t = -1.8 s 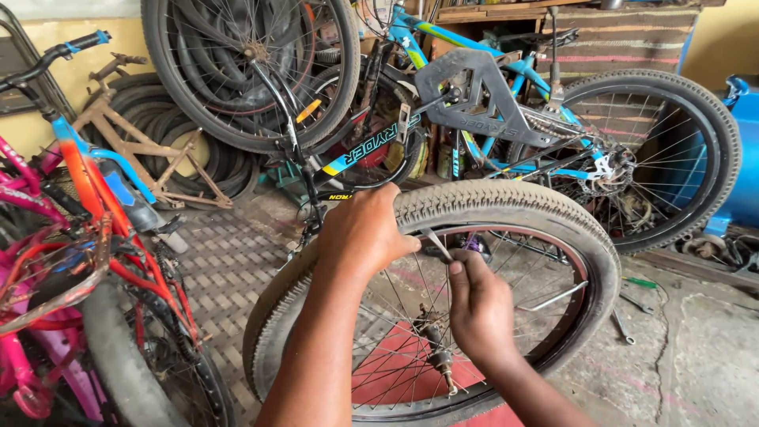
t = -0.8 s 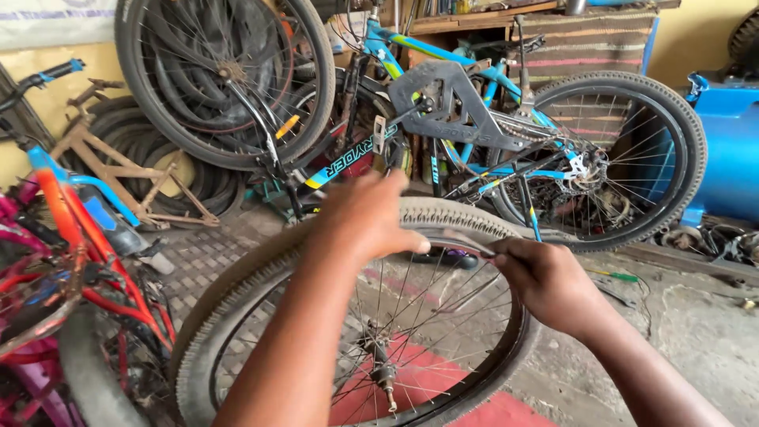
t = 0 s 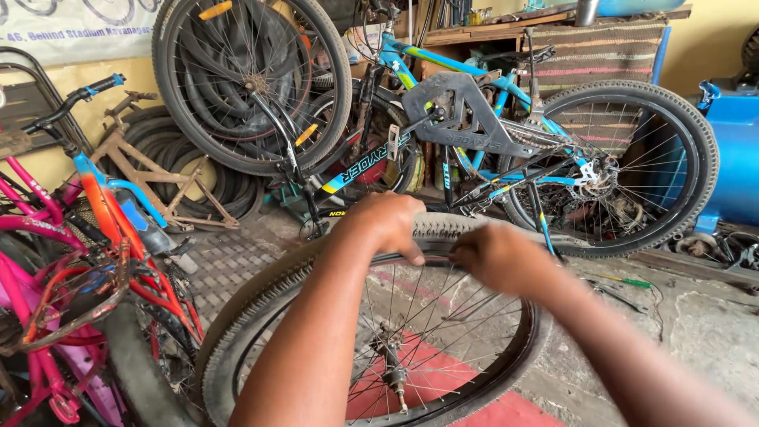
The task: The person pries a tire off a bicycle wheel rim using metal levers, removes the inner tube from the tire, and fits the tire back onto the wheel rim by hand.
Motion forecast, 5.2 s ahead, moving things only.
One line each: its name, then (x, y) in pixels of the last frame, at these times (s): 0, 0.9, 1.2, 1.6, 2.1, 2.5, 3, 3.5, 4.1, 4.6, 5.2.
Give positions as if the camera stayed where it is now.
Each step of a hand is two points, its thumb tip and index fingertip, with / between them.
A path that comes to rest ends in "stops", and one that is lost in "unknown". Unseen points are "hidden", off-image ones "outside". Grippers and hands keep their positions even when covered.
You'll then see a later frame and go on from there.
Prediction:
bicycle wheel with knobby tire: (377, 332) (383, 317) (382, 312) (388, 312) (377, 312) (386, 313) (399, 308) (442, 289) (467, 286) (449, 304) (450, 321)
bent metal tire lever: (444, 256) (500, 286) (485, 292) (542, 366) (549, 375) (555, 385) (555, 385) (555, 385) hidden hidden hidden
straight metal tire lever: (474, 307) (517, 280) (503, 282) (553, 354) hidden hidden hidden (587, 392) (587, 392) hidden hidden
left hand: (415, 267)/(413, 226) (408, 230)/(415, 207) (408, 228)/(413, 205) (402, 228)/(408, 201) (397, 225)/(403, 201) (421, 242)/(424, 194) (349, 259)/(308, 238) (352, 246)/(323, 237) (376, 255)/(354, 248) (359, 244)/(335, 237) (351, 252)/(339, 234)
right hand: (456, 256)/(456, 258) (493, 306)/(498, 302) (484, 316)/(481, 318) (545, 380)/(550, 374) (462, 245)/(484, 200) (476, 252)/(488, 212) (515, 312)/(516, 328) (482, 317)/(479, 328) (453, 289)/(457, 278) (385, 266)/(376, 266) (365, 260)/(349, 265)

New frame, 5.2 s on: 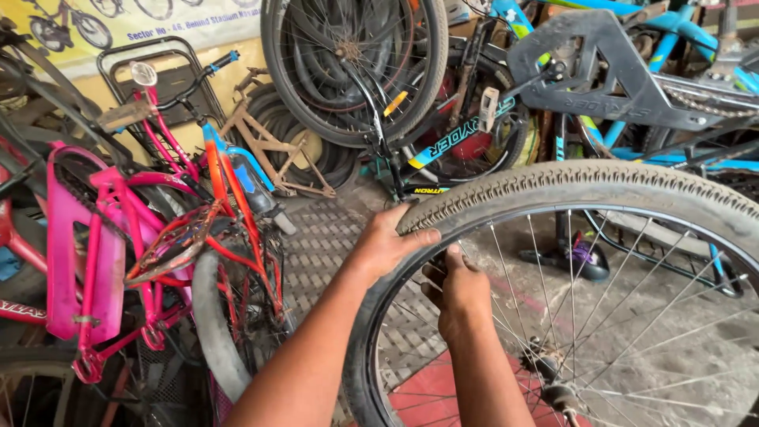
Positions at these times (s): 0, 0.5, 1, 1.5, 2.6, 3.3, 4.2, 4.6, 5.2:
left hand: (439, 237)/(428, 217) (444, 250)/(445, 208) (443, 251)/(442, 204) (446, 253)/(438, 202) (450, 254)/(443, 205) (451, 255)/(437, 202) (455, 256)/(442, 203) stops
right hand: (455, 248)/(436, 252) (459, 247)/(447, 248) (460, 251)/(446, 254) (468, 247)/(452, 253) (454, 262)/(450, 253) (468, 252)/(455, 258) (463, 262)/(458, 260) (474, 251)/(456, 258) (477, 253)/(460, 260)

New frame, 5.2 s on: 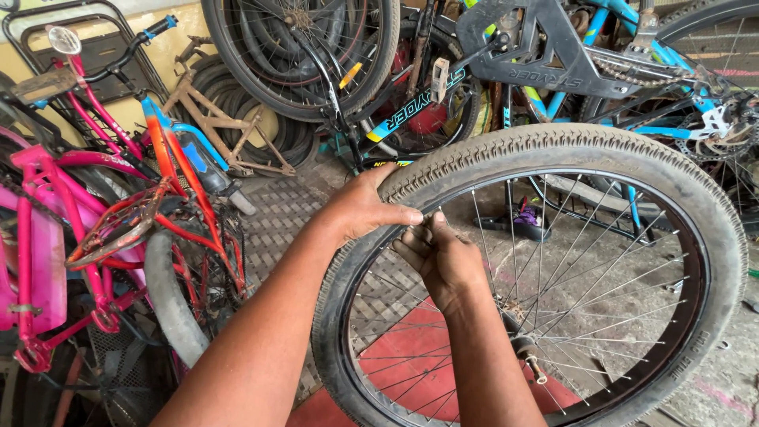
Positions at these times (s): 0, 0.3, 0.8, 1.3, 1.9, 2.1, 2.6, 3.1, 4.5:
right hand: (440, 216)/(423, 224) (440, 217)/(424, 222) (430, 228)/(422, 226) (429, 235)/(424, 229) (436, 222)/(421, 225) stops

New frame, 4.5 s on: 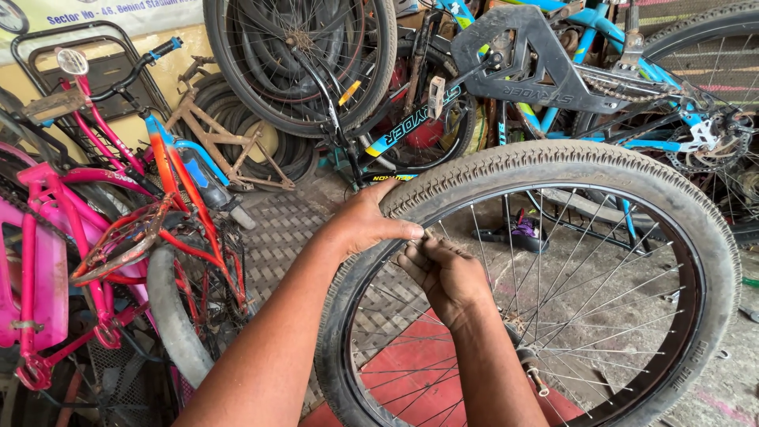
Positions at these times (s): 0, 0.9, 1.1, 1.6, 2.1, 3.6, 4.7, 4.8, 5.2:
bicycle wheel with knobby tire: (528, 311) (520, 292) (503, 274) (508, 278) (486, 283) (463, 269) (469, 278) (473, 279) (455, 275)
left hand: (418, 236)/(402, 177) (442, 233)/(415, 198) (451, 220)/(437, 179) (465, 233)/(462, 205) (452, 240)/(439, 194) (439, 210)/(475, 240) (465, 232)/(480, 257) (466, 229)/(479, 256) (437, 218)/(456, 240)
right hand: (432, 240)/(421, 240) (639, 284)/(636, 295) (640, 347)/(638, 349) (610, 409)/(600, 405) (621, 381)/(604, 370) (501, 186)/(488, 193) (502, 194)/(488, 206) (497, 198)/(488, 205) (509, 179)/(489, 190)

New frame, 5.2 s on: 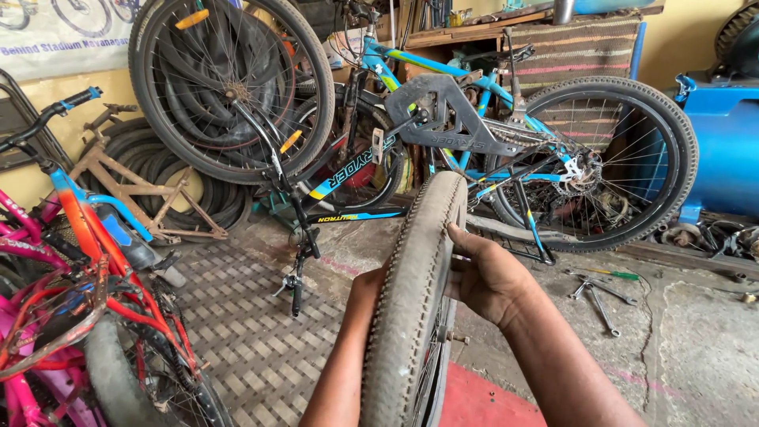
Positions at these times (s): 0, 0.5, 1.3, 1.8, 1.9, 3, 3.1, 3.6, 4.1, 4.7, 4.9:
bicycle wheel with knobby tire: (415, 308) (415, 309) (403, 314) (382, 311) (383, 313) (407, 310) (411, 317) (410, 329) (402, 305) (402, 319) (407, 328)
black rubber inner tube: hidden hidden hidden (398, 280) (396, 282) (439, 293) (444, 302) (433, 311) (477, 356) (464, 385) (463, 395)
left hand: (394, 261)/(410, 278) (387, 259)/(398, 280) (412, 247)/(369, 218) (367, 238)/(333, 204) (364, 243)/(331, 207) (392, 211)/(368, 190) (391, 213)/(368, 188) (429, 250)/(396, 202) (441, 212)/(421, 185) (440, 243)/(418, 205) (442, 255)/(424, 212)
right hand: (451, 227)/(436, 235) (446, 227)/(425, 231) (407, 264)/(403, 260) (414, 308)/(417, 296) (414, 298)/(416, 285) (467, 287)/(466, 298) (464, 296)/(467, 301) (485, 248)/(478, 255) (497, 357)/(506, 358) (510, 293)/(510, 311) (512, 297)/(511, 307)

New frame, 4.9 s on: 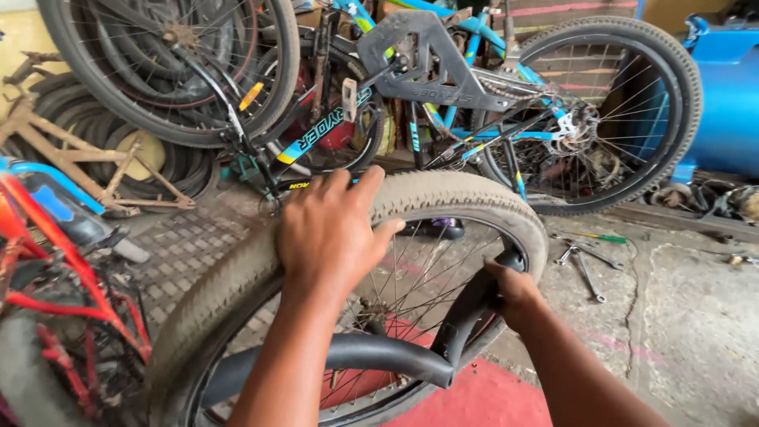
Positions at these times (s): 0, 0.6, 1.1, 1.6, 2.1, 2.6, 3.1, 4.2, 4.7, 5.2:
bicycle wheel with knobby tire: (353, 311) (390, 279) (384, 276) (357, 278) (366, 284) (371, 280) (391, 280) (399, 276) (387, 287) (378, 284)
black rubber inner tube: (436, 362) (392, 344) (395, 365) (444, 289) (442, 296) (430, 294) (401, 307) (444, 303) (433, 314) (418, 332)
left hand: (395, 224)/(371, 173) (331, 246)/(291, 180) (317, 218)/(306, 162) (276, 231)/(249, 182) (287, 265)/(251, 202) (271, 258)/(211, 210) (303, 258)/(255, 188) (313, 205)/(288, 188) (268, 250)/(244, 222) (271, 265)/(228, 228)
right hand: (488, 260)/(487, 270) (370, 229)/(382, 200) (370, 246)/(386, 237) (452, 338)/(472, 311) (481, 224)/(488, 237) (466, 218)/(468, 220) (373, 243)/(392, 207) (456, 287)/(472, 265) (482, 247)/(482, 260) (431, 217)/(448, 204)

